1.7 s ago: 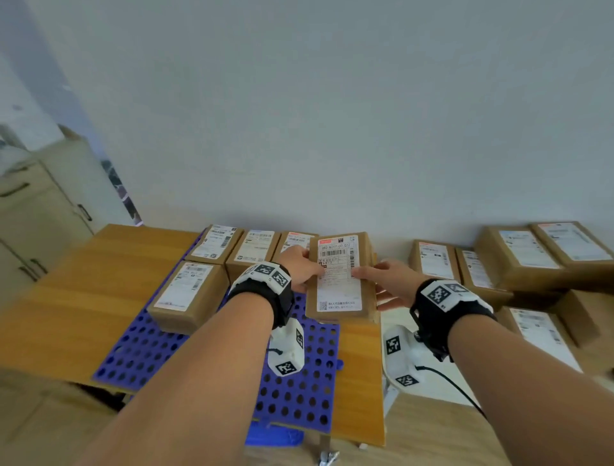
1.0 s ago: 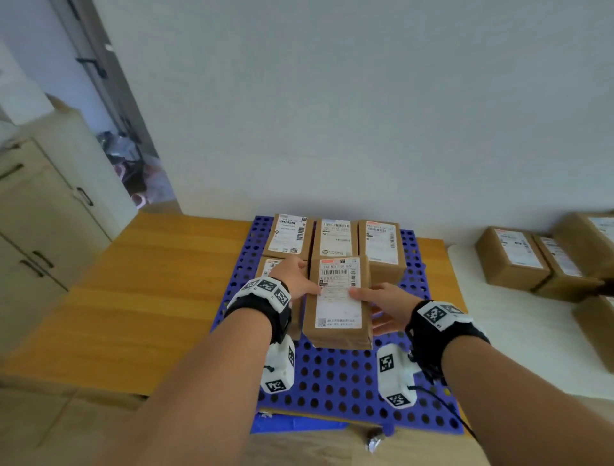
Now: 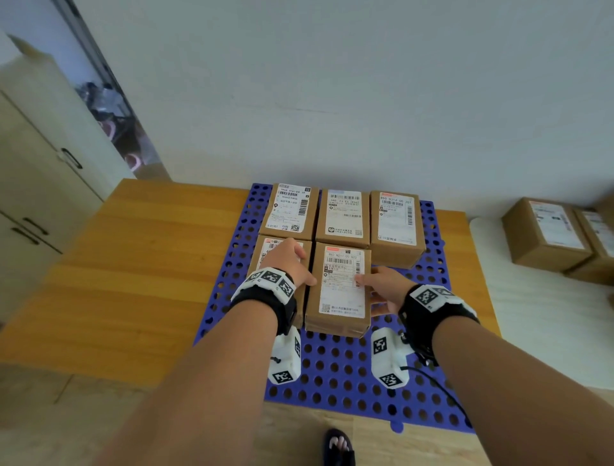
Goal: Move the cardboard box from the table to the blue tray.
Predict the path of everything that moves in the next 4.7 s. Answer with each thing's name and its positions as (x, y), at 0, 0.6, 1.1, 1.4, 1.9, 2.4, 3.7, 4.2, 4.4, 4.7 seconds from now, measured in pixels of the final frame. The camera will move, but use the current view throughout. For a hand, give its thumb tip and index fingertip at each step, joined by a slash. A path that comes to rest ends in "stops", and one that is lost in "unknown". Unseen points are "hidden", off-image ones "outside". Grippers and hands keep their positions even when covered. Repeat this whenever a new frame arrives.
flat cardboard box with red-marked label: (547, 233) (547, 233) (547, 233) (547, 233) (547, 233) (547, 233) (532, 242) (558, 249) (574, 249) (593, 265)
left hand: (316, 279)/(304, 256) (313, 269)/(309, 258) (366, 274)/(370, 268) (427, 277)/(430, 269) (602, 277)/(589, 261) outside/(602, 234) (532, 235)/(523, 240) (566, 223)/(544, 234) (594, 227)/(552, 237) (612, 243)/(574, 249)
right hand: (355, 280)/(354, 280) (367, 268)/(368, 264) (421, 290)/(418, 269) (483, 298)/(479, 277) outside outside (563, 240)/(569, 240) (590, 237)/(595, 231) outside outside

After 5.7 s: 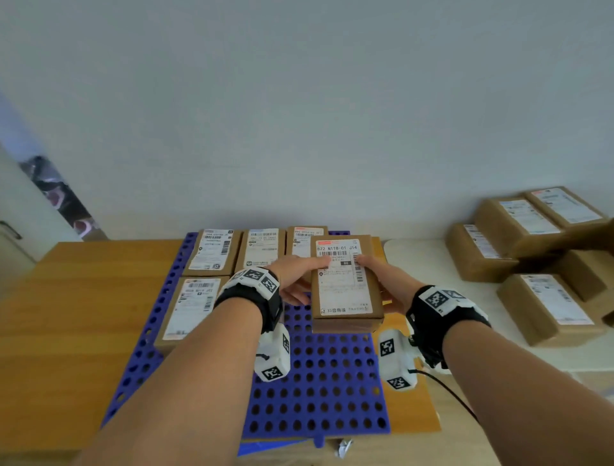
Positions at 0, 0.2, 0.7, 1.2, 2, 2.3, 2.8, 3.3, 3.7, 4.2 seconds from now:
flat cardboard box with red-marked label: (344, 282) (323, 297) (318, 314) (311, 317) (311, 314) stops
left hand: (332, 256)/(322, 278) (301, 251)/(298, 280) (284, 294)/(282, 290) (288, 301)/(280, 286) (293, 292)/(280, 291) (287, 282)/(282, 284) (321, 261)/(324, 265) (439, 255)/(442, 255) (552, 255)/(537, 248) (545, 230)/(532, 227)
right hand: (354, 258)/(352, 277) (333, 273)/(336, 290) (326, 294)/(335, 312) (321, 295)/(326, 308) (324, 289)/(328, 295) (329, 275)/(335, 281) (368, 273)/(369, 263) (494, 271)/(492, 261) (602, 273)/(591, 262) (599, 242)/(588, 234)

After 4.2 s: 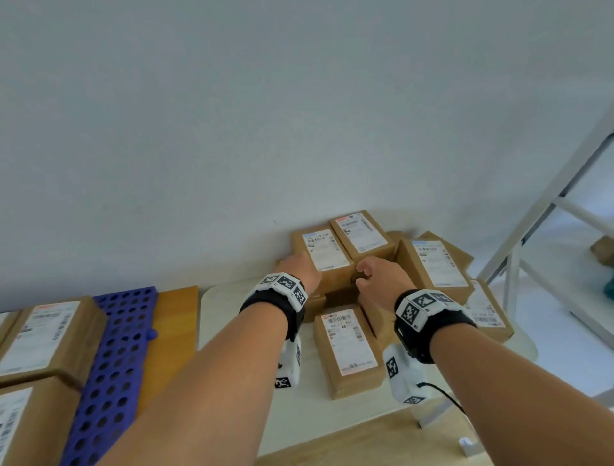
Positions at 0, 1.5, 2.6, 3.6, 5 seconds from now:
cardboard box with blue-marked label: (323, 257) (314, 258) (268, 288) outside outside
left hand: (314, 270)/(309, 265) (307, 259)/(301, 263) (240, 275)/(239, 290) outside outside
right hand: (359, 277)/(357, 267) (324, 251)/(329, 243) (286, 269)/(289, 262) outside outside

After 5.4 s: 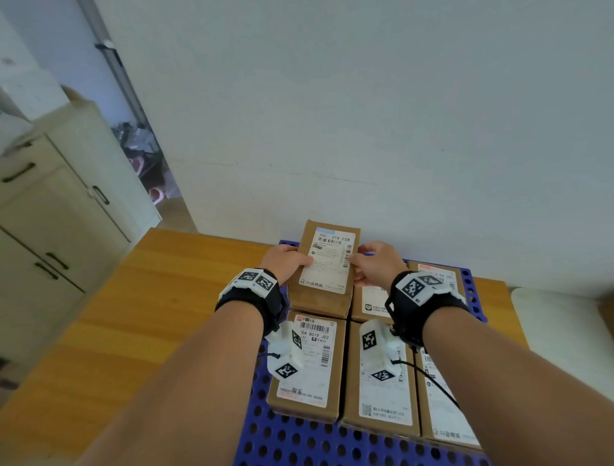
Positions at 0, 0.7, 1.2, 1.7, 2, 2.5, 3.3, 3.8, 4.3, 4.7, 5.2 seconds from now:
cardboard box with blue-marked label: (326, 266) (314, 249) stops
left hand: (313, 259)/(307, 254) (316, 231)/(318, 213) (428, 265)/(429, 248) outside outside outside outside outside outside outside outside
right hand: (350, 258)/(357, 250) (384, 250)/(383, 241) (488, 289)/(483, 273) outside outside outside outside outside outside outside outside

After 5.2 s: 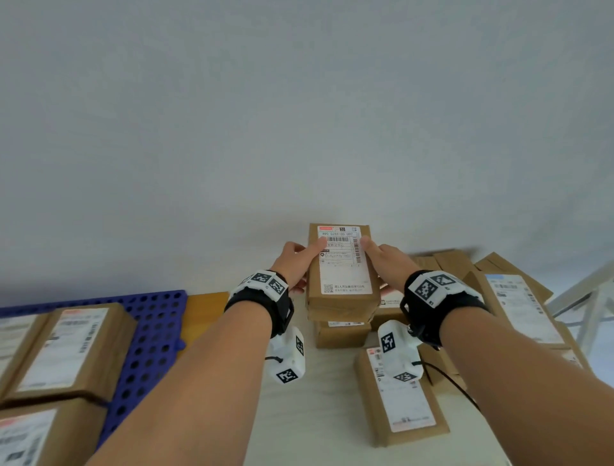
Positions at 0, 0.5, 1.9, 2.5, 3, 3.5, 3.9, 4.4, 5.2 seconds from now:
tall cardboard box with red-marked label: (343, 268) (315, 298) outside outside outside outside outside outside outside
left hand: (327, 235)/(309, 250) (292, 261)/(283, 271) outside outside outside outside outside outside (4, 319)/(28, 300)
right hand: (360, 234)/(359, 263) (337, 266)/(336, 293) outside outside outside outside outside outside/(12, 328) (65, 328)/(102, 319)

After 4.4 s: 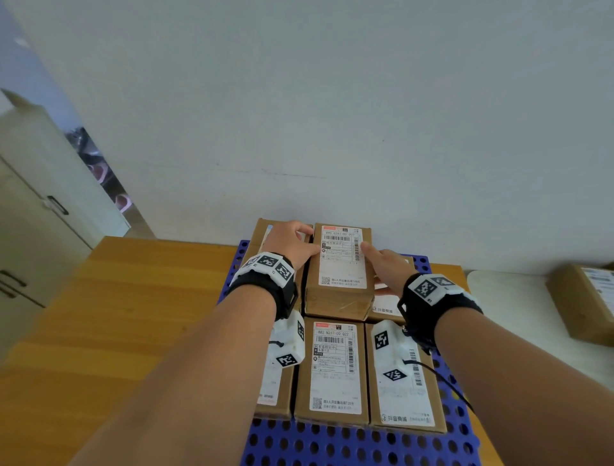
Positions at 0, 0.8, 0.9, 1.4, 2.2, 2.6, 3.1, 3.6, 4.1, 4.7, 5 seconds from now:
tall cardboard box with red-marked label: (341, 267) (328, 261) stops
wide cardboard box with blue-marked label: outside outside outside outside outside outside outside outside outside (576, 342) (520, 355)
left hand: (320, 242)/(313, 229) (440, 253)/(436, 242) (475, 267)/(468, 254) outside outside outside outside outside outside outside/(576, 338) (561, 365)/(523, 372)
right hand: (361, 241)/(359, 262) (486, 270)/(491, 269) (528, 287)/(531, 284) outside outside outside outside outside outside outside (610, 341)/(605, 363)

